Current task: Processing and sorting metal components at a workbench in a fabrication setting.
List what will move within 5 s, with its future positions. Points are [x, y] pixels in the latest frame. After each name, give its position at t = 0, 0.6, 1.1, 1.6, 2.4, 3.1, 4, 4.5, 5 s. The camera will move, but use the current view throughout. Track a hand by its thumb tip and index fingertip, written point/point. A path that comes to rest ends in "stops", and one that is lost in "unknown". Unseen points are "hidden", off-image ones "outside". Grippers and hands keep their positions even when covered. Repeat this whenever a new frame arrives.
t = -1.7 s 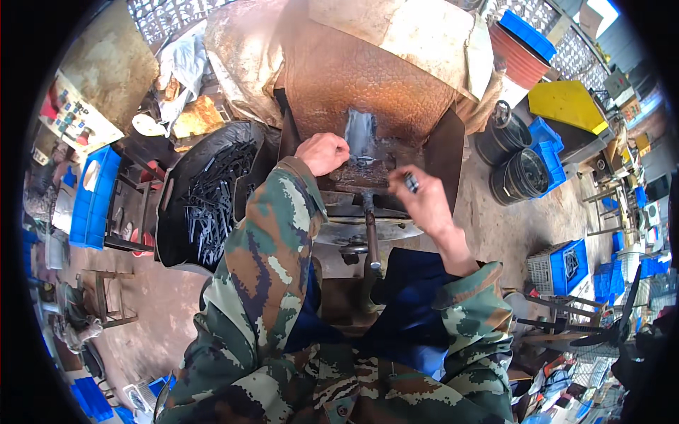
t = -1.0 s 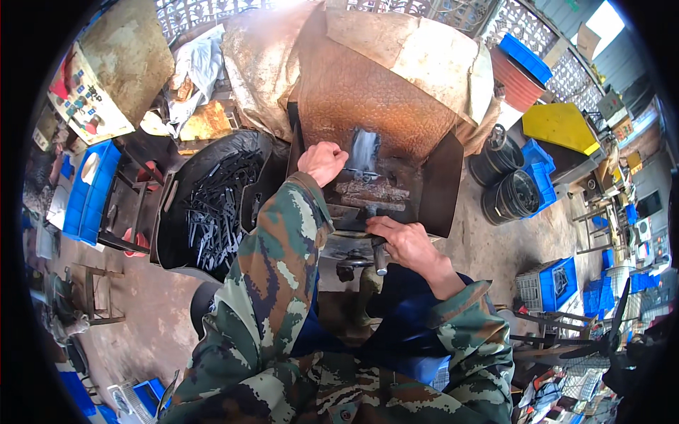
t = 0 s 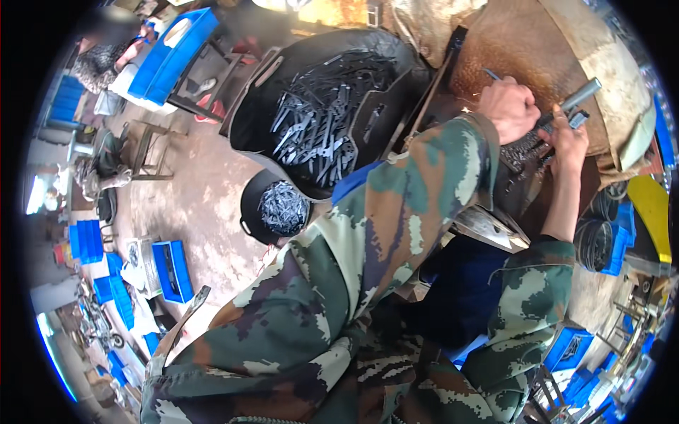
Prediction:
flat metal blade blank: hidden hidden hidden hidden hidden [248, 103] [329, 95] [323, 111] [314, 112]
left hand: [533, 112]/[529, 107] [386, 45]/[384, 42] [278, 120]/[268, 106] [283, 119]/[271, 113] [282, 120]/[270, 114] [249, 112]/[244, 109] [330, 104]/[325, 110] [325, 104]/[328, 113] [315, 111]/[315, 113]

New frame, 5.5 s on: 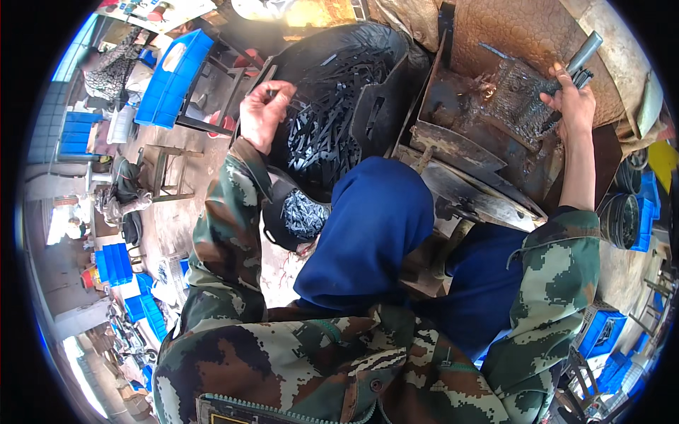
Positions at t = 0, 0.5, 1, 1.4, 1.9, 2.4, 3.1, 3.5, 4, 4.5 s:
hinged steel fixture with lever handle: [559, 82] [560, 82] [563, 70] [565, 73] [567, 73] [575, 75] [575, 72] [571, 72] [538, 200] [515, 196]
bunch of flat metal blanks: [580, 79] [579, 77] [571, 76] [574, 77] [578, 79] [590, 85] [588, 85] [583, 86] [545, 190] [537, 174]
flat metal blade blank: [276, 95] [410, 19] [558, 41] [536, 60] [558, 84] [583, 103] [566, 82] [550, 66] [554, 73] [513, 109]
left hand: [291, 91]/[292, 89] outside [566, 58]/[571, 59] [536, 78]/[550, 84] [557, 96]/[558, 96] [571, 114]/[574, 109] [558, 93]/[561, 84] [549, 80]/[547, 74] [540, 81]/[532, 78] [496, 111]/[496, 108]
right hand: [557, 66]/[554, 71] [557, 64]/[553, 69] [548, 64]/[548, 67] [552, 62]/[552, 69] [554, 67]/[554, 77] [564, 75]/[564, 75] [564, 74]/[565, 73] [560, 74]/[560, 81] [525, 192]/[527, 170] [522, 189]/[517, 177]

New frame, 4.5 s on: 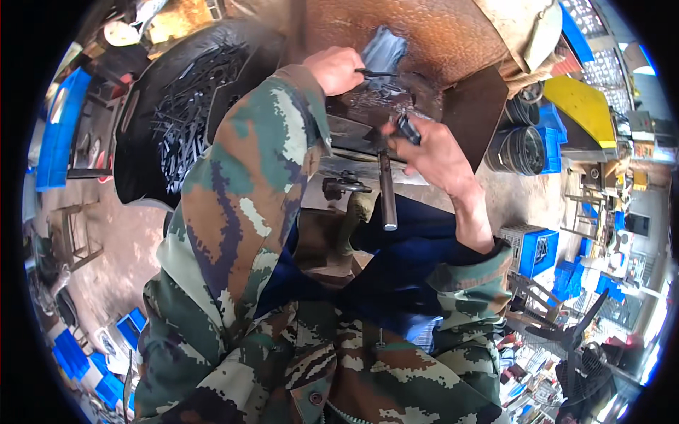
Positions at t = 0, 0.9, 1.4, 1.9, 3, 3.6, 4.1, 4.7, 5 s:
hinged steel fixture with lever handle: [384, 164] [384, 164] [384, 164] [384, 164] [386, 151] [436, 67] [432, 33] stops
bunch of flat metal blanks: [407, 129] [466, 93] [472, 105] [467, 121] [393, 184] [471, 69] [469, 25] stops
flat metal blade blank: hidden [432, 78] [440, 89] [453, 90] hidden hidden hidden hidden hidden
flat metal blade blank: [375, 73] [399, 42] [384, 80] [386, 86] [382, 82] hidden hidden hidden hidden
left hand: [356, 79]/[357, 76] [390, 55]/[391, 63] [362, 81]/[367, 80] [360, 77]/[367, 73] [369, 40]/[371, 39] [405, 38]/[406, 38] [396, 40]/[401, 39] [181, 69]/[187, 59] [159, 136]/[162, 104]
right hand: [394, 149]/[386, 138] [449, 72]/[441, 78] [466, 81]/[454, 86] [486, 90]/[471, 90] [398, 190]/[381, 168] [437, 53]/[442, 58] [440, 14]/[435, 19] [439, 14]/[433, 11] [438, 14]/[432, 13]

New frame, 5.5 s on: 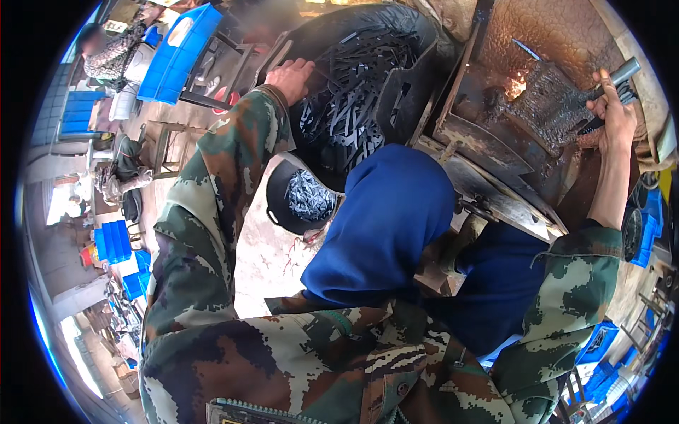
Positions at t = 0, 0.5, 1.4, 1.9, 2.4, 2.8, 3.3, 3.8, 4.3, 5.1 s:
hinged steel fixture with lever handle: [590, 93] [589, 97] [586, 92] [587, 91] [589, 91] [588, 91] [587, 92] [591, 89] [601, 86] [609, 93]
flat metal blade blank: hidden [309, 100] [274, 97] [290, 93] [308, 90] [322, 96] [283, 74] hidden [600, 88] [615, 90]
left hand: [302, 90]/[310, 69] [294, 107]/[294, 100] [264, 107]/[257, 112] [278, 95]/[275, 114] [300, 95]/[299, 111] [319, 104]/[314, 111] [284, 80]/[291, 76] [606, 43]/[609, 47] [596, 99]/[595, 95] [608, 103]/[605, 92]
right hand: [602, 75]/[595, 74] [601, 76]/[595, 72] [602, 74]/[596, 68] [600, 73]/[594, 68] [599, 74]/[594, 68] [599, 74]/[594, 69] [600, 74]/[595, 70] [597, 73]/[592, 78] [601, 73]/[598, 78] [609, 91]/[607, 84]

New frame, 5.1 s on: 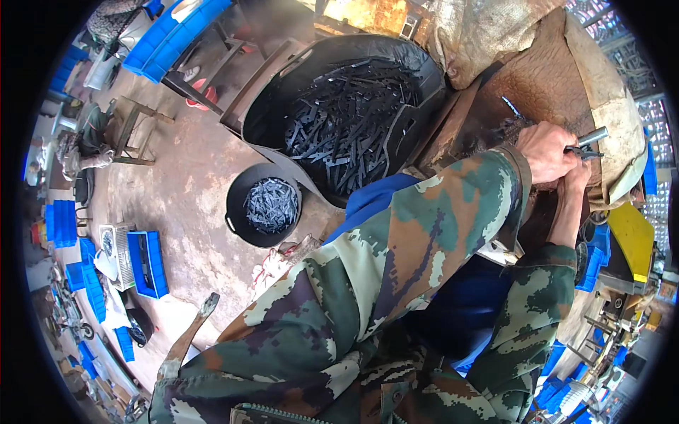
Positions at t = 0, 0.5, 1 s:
hinged steel fixture with lever handle: [571, 146] [539, 220] [491, 238]
bunch of flat metal blanks: [585, 153] [553, 229] [502, 243]
flat metal blade blank: [578, 149] [563, 143] [513, 156]
left hand: [571, 158]/[569, 150] [549, 148]/[537, 143] [504, 155]/[494, 147]
right hand: [572, 146]/[571, 139] [527, 218]/[533, 207] [495, 253]/[493, 234]

